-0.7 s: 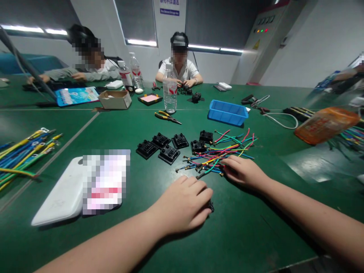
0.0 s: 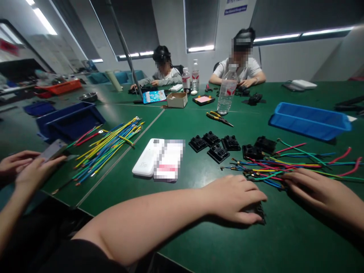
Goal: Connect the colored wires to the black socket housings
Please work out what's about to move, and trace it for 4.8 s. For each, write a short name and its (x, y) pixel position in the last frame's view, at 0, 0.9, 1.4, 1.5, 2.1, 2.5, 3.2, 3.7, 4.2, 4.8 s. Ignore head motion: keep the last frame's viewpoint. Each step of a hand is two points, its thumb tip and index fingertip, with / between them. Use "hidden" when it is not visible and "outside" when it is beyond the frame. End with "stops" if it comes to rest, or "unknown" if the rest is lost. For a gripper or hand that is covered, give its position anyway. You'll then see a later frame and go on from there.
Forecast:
black socket housing: (257, 212) (249, 199) (250, 198) (249, 198) (244, 188) (245, 187) (248, 188) (249, 189) (253, 189) (254, 187)
red wire with metal terminal: hidden hidden (265, 158) (263, 166) (260, 171) (257, 171) (258, 178) (259, 181) (259, 186) (259, 192)
left hand: (263, 222)/(265, 201) (261, 209)/(257, 189) (260, 208)/(257, 190) (260, 209)/(254, 189) (259, 202)/(247, 179) (258, 198)/(247, 178) (248, 179)/(246, 180) (249, 181)/(248, 183) (253, 186)/(254, 186) (256, 193)/(256, 195)
right hand: (288, 188)/(282, 181) (252, 157)/(252, 160) (258, 159)/(254, 157) (264, 168)/(261, 167) (263, 175)/(262, 177) (262, 173)/(261, 174) (265, 187)/(260, 184) (263, 188)/(258, 185) (263, 194)/(256, 188) (264, 200)/(259, 196)

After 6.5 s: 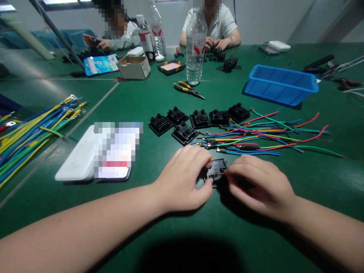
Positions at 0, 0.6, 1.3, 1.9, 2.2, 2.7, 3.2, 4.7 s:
red wire with metal terminal: (224, 172) (221, 174) (221, 174) (220, 176) stops

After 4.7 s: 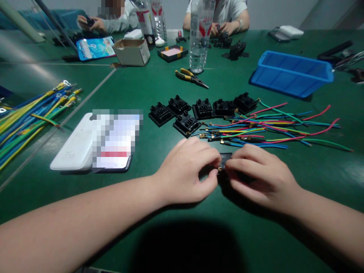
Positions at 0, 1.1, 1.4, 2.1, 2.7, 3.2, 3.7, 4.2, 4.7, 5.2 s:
right hand: (229, 172)/(224, 173) (229, 172)/(226, 171) (230, 171)/(226, 172) (229, 172)/(225, 173) (229, 172)/(225, 173) (228, 172)/(225, 171) (228, 173)/(224, 173) (229, 174)/(225, 174) (237, 173)/(232, 174) (243, 171)/(234, 169)

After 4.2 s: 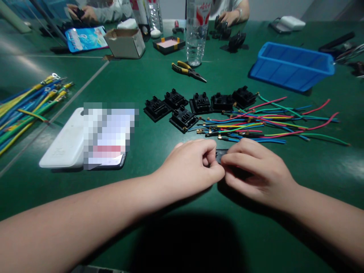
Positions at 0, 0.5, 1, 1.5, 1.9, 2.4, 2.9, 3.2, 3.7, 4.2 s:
black socket housing: (220, 160) (222, 164) (224, 162) (218, 149) (219, 149) (222, 155) (220, 160) stops
red wire with metal terminal: (223, 166) (225, 166) (225, 165) (229, 155) (232, 161) (226, 168) (233, 199) (233, 200) (236, 203) (232, 203)
left hand: (215, 167)/(210, 167) (212, 166)/(211, 170) (215, 168)/(215, 167) (207, 147)/(212, 147) (221, 152)/(212, 133) (221, 160)/(217, 137) (220, 177)/(227, 154) (218, 175)/(227, 156) (221, 177)/(229, 155) (221, 173)/(227, 157)
right hand: (226, 170)/(221, 170) (233, 168)/(229, 169) (240, 167)/(230, 164) (221, 161)/(221, 136) (224, 163)/(224, 141) (226, 168)/(227, 134) (222, 168)/(222, 147) (221, 168)/(224, 153) (222, 167)/(226, 153) (220, 169)/(221, 153)

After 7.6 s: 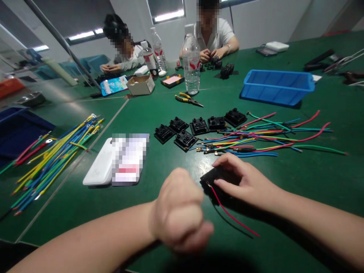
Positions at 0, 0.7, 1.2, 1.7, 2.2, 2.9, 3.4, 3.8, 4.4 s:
black socket housing: (216, 179) (214, 173) (213, 172) (213, 174) (213, 176) (213, 175) (217, 175) (220, 174) (218, 179)
red wire with metal terminal: (229, 216) (229, 211) (227, 207) (227, 209) (227, 210) (226, 212) (229, 209) (232, 204) (222, 213)
right hand: (216, 181)/(214, 170) (216, 179)/(214, 165) (216, 178)/(212, 165) (216, 179)/(213, 165) (216, 179)/(214, 165) (216, 180)/(213, 165) (217, 176)/(213, 161) (218, 183)/(213, 159) (215, 193)/(209, 164)

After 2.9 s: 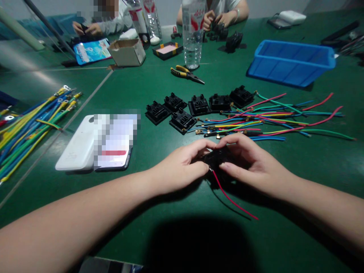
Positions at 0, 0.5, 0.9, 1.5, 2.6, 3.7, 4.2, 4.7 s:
black socket housing: (216, 161) (220, 161) (225, 159) (222, 165) (219, 169) (218, 172) stops
red wire with metal terminal: (231, 201) (233, 197) (239, 193) (226, 203) (216, 196) (213, 195) stops
left hand: (210, 169)/(223, 154) (214, 160)/(224, 147) (215, 155)/(222, 142) (216, 153)/(224, 150) (218, 152)/(220, 162) (220, 155)/(220, 161) stops
right hand: (220, 166)/(216, 149) (221, 161)/(217, 144) (221, 170)/(218, 142) (217, 180)/(212, 148) (217, 183)/(211, 152) (217, 188)/(209, 156) stops

